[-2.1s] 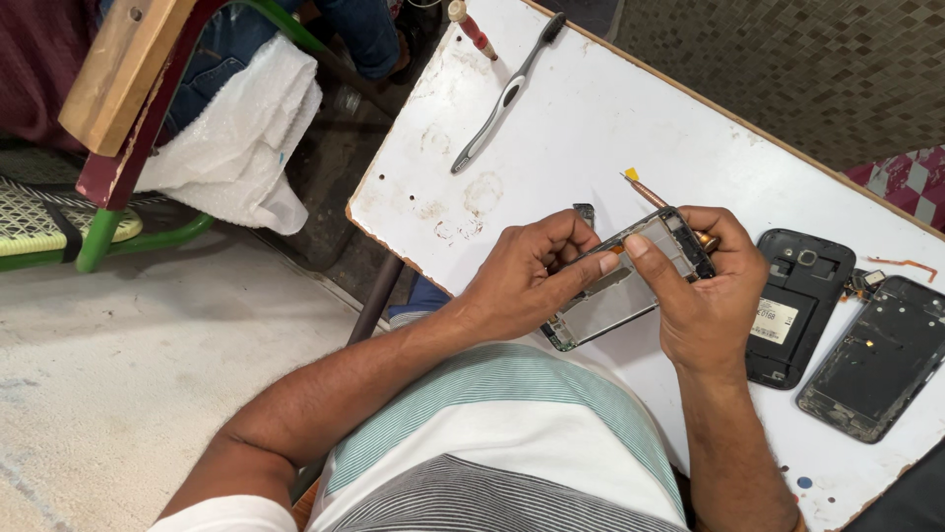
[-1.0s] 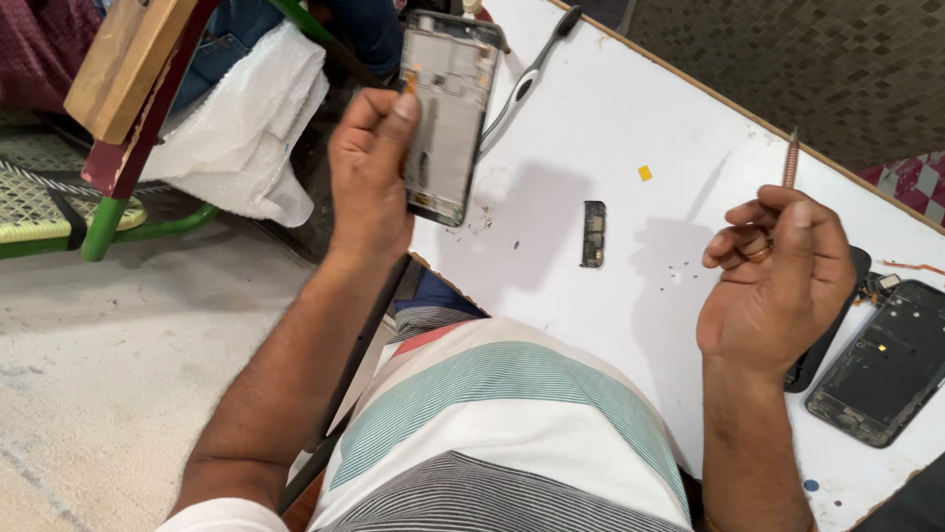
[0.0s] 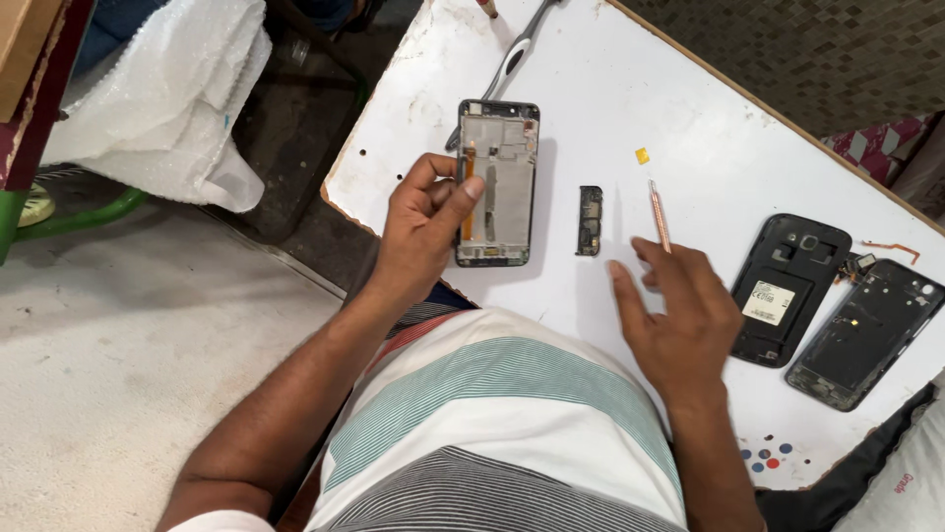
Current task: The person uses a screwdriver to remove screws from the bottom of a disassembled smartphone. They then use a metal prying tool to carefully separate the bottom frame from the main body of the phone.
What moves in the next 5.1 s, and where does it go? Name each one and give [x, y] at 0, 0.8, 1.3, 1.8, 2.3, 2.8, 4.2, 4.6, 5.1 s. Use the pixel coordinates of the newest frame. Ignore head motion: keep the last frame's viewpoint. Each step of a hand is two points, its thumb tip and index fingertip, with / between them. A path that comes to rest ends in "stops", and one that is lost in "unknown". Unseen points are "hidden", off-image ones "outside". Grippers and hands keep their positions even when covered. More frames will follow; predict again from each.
opened smartphone frame with orange ribbon cable: [498, 183] [556, 183] [571, 170] [603, 192] [604, 200] [608, 200] [635, 213] [627, 203] [617, 202]
copper precision screwdriver: [661, 225] [681, 245] [772, 270] [649, 269] [621, 268] [675, 250] [633, 300] stops
small black phone bottom cover piece: [589, 220] [629, 253] [750, 276] [600, 269] [572, 270] [580, 277] stops
left hand: [473, 185]/[475, 183] [521, 182]/[533, 169] [540, 189]/[543, 150] [570, 213]/[576, 177] [567, 219]/[578, 183] [575, 245]/[579, 179] [553, 279]/[561, 272] [558, 275]/[582, 223] [563, 279]/[577, 245]
right hand: [617, 267]/[638, 246] [638, 272]/[655, 273] [736, 298]/[755, 297] [622, 286]/[637, 289] [593, 292]/[610, 277] [648, 285]/[652, 262] [600, 288]/[599, 290] [590, 298]/[597, 291] [588, 293]/[595, 294]

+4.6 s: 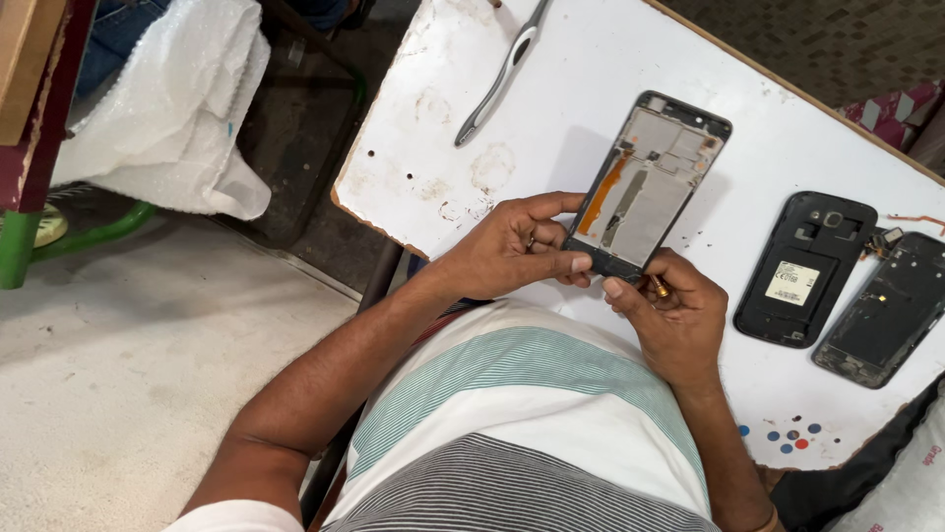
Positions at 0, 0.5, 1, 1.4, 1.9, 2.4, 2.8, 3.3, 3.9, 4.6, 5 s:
opened smartphone frame with orange ribbon cable: [648, 186] [638, 186] [637, 208] [646, 219] [643, 223] [625, 235] [627, 233] [647, 234] [637, 233] stops
small black phone bottom cover piece: [605, 263] [603, 263] [605, 275] [613, 284] hidden hidden hidden hidden hidden hidden hidden
left hand: [581, 264]/[602, 209] [586, 267]/[598, 232] [591, 283]/[596, 264] [598, 298]/[602, 278] [591, 310]/[602, 291] [586, 334]/[593, 310] [586, 333]/[582, 319] [599, 324]/[578, 327] [603, 325]/[589, 322] [598, 323]/[583, 325] [599, 317]/[562, 337]
right hand: [612, 284]/[619, 277] [611, 280]/[617, 280] [613, 285]/[612, 274] [620, 285]/[621, 269] [631, 273]/[630, 257] [621, 271]/[622, 251] [628, 267]/[622, 256] stops

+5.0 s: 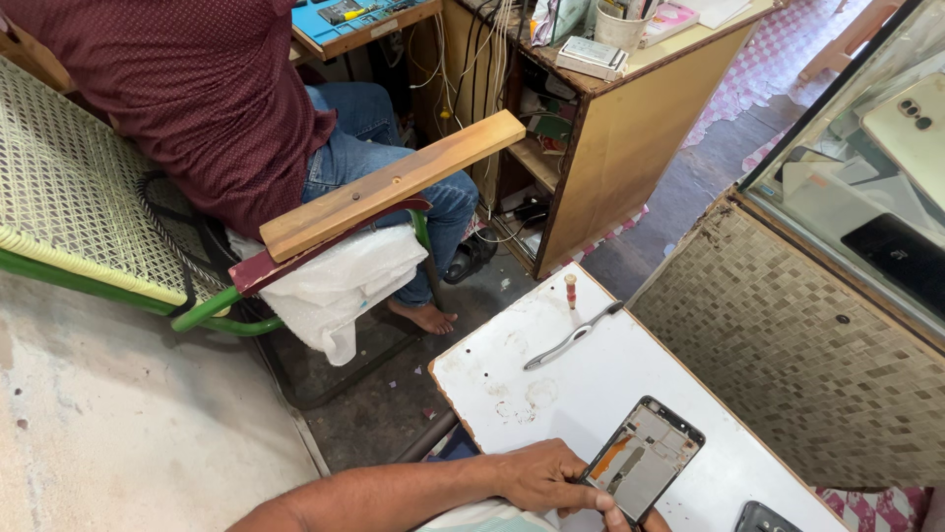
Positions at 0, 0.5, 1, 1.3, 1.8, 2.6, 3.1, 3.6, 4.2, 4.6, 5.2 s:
opened smartphone frame with orange ribbon cable: [642, 460] [639, 447] [641, 444] [636, 417] [649, 400] [633, 377] [643, 391] [640, 391] [640, 404] [654, 410] [654, 410]
copper precision screwdriver: hidden hidden hidden hidden [649, 482] outside outside [697, 522] [711, 527] [694, 501] [685, 498]
small black phone bottom cover piece: hidden [610, 498] [612, 494] [611, 470] [626, 448] [620, 431] [625, 439] [621, 437] [624, 448] [644, 454] [644, 454]
left hand: [603, 500]/[564, 515] [603, 486]/[569, 504] [602, 476]/[570, 499] [600, 442]/[575, 479] [608, 415]/[593, 456] [611, 416]/[609, 424] [623, 431]/[601, 438] [622, 424]/[600, 435] [616, 430]/[610, 370] [629, 470]/[641, 445] [625, 469]/[627, 461]
right hand: [622, 496]/[616, 488] [629, 493]/[616, 488] [634, 489]/[615, 484] [642, 471]/[612, 488] [622, 469]/[624, 468] outside outside [701, 527]/[701, 515] outside/[718, 524] [720, 514]/[697, 499] [706, 508]/[689, 493]

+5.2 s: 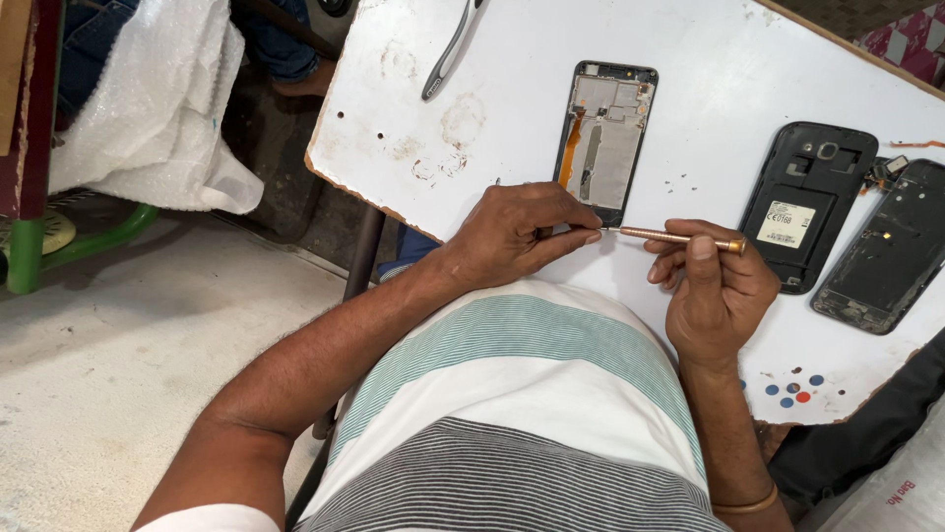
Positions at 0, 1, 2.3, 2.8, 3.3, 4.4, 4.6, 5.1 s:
copper precision screwdriver: [675, 238] [676, 243] [683, 236] [677, 240] [676, 239] [658, 228] stops
left hand: [590, 241]/[592, 229] [591, 243]/[593, 233] [576, 242]/[576, 211] stops
right hand: [704, 240]/[680, 229] [701, 246]/[678, 235] [693, 233]/[709, 220] [678, 237]/[694, 223] [670, 235]/[688, 226] [632, 234]/[680, 211] stops

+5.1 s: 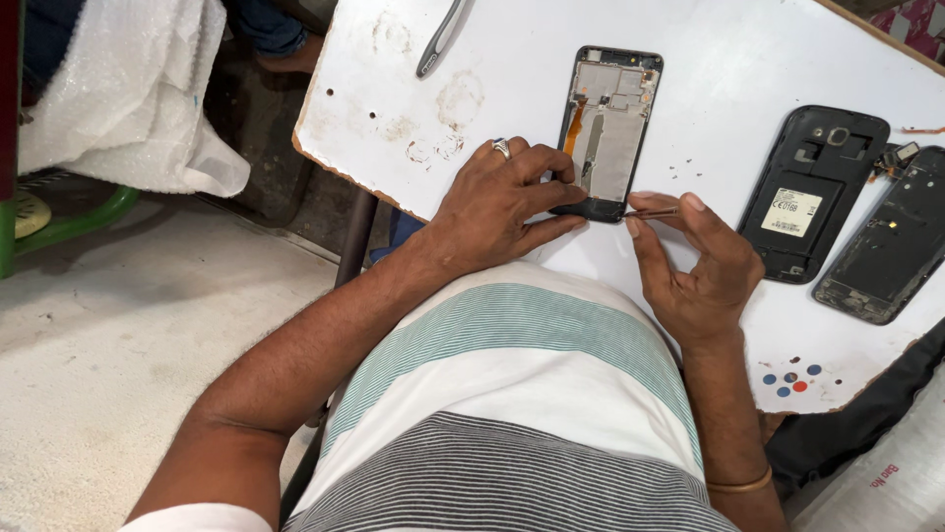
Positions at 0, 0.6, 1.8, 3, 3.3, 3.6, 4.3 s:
right hand: [630, 220]/[687, 195] [634, 218]/[694, 194] [636, 213]/[704, 194] [634, 214]/[699, 189] [637, 208]/[707, 187] [634, 213]/[699, 193] [628, 213]/[696, 192]

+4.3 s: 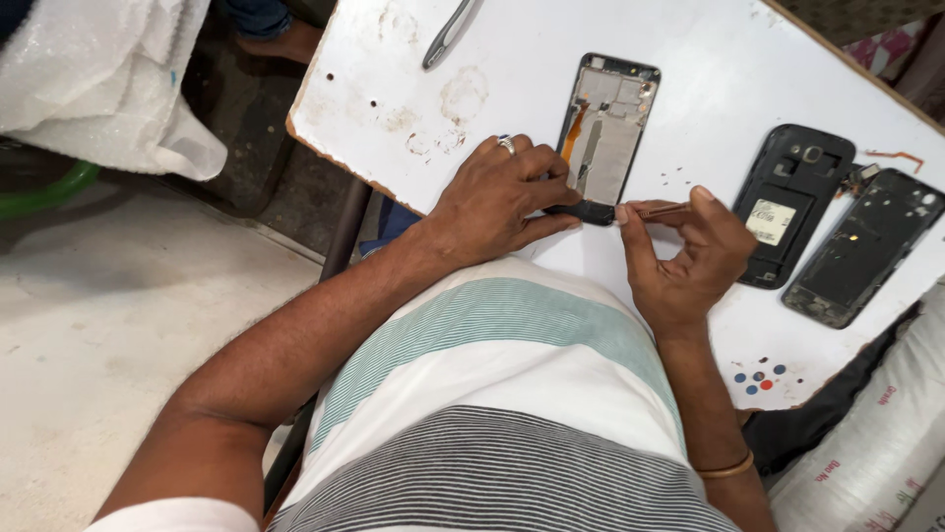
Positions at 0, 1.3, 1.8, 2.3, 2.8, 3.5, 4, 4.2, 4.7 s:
copper precision screwdriver: [661, 210] [717, 200] [686, 197] [688, 210] [681, 214] [720, 211] [665, 227] [648, 225] [659, 221]
left hand: [573, 232]/[566, 204] [599, 238]/[609, 196] [602, 234]/[604, 215] [600, 230]/[594, 220] [597, 231]/[594, 221] [581, 237]/[569, 213] [572, 225]/[569, 212] [573, 224]/[568, 212] [571, 231]/[580, 215]
right hand: [627, 213]/[699, 194] [701, 207]/[781, 174] [675, 205]/[747, 169] [672, 215]/[753, 195] [658, 219]/[737, 200] [697, 211]/[783, 204] [643, 236]/[710, 213] [628, 236]/[691, 201] [639, 231]/[703, 203]

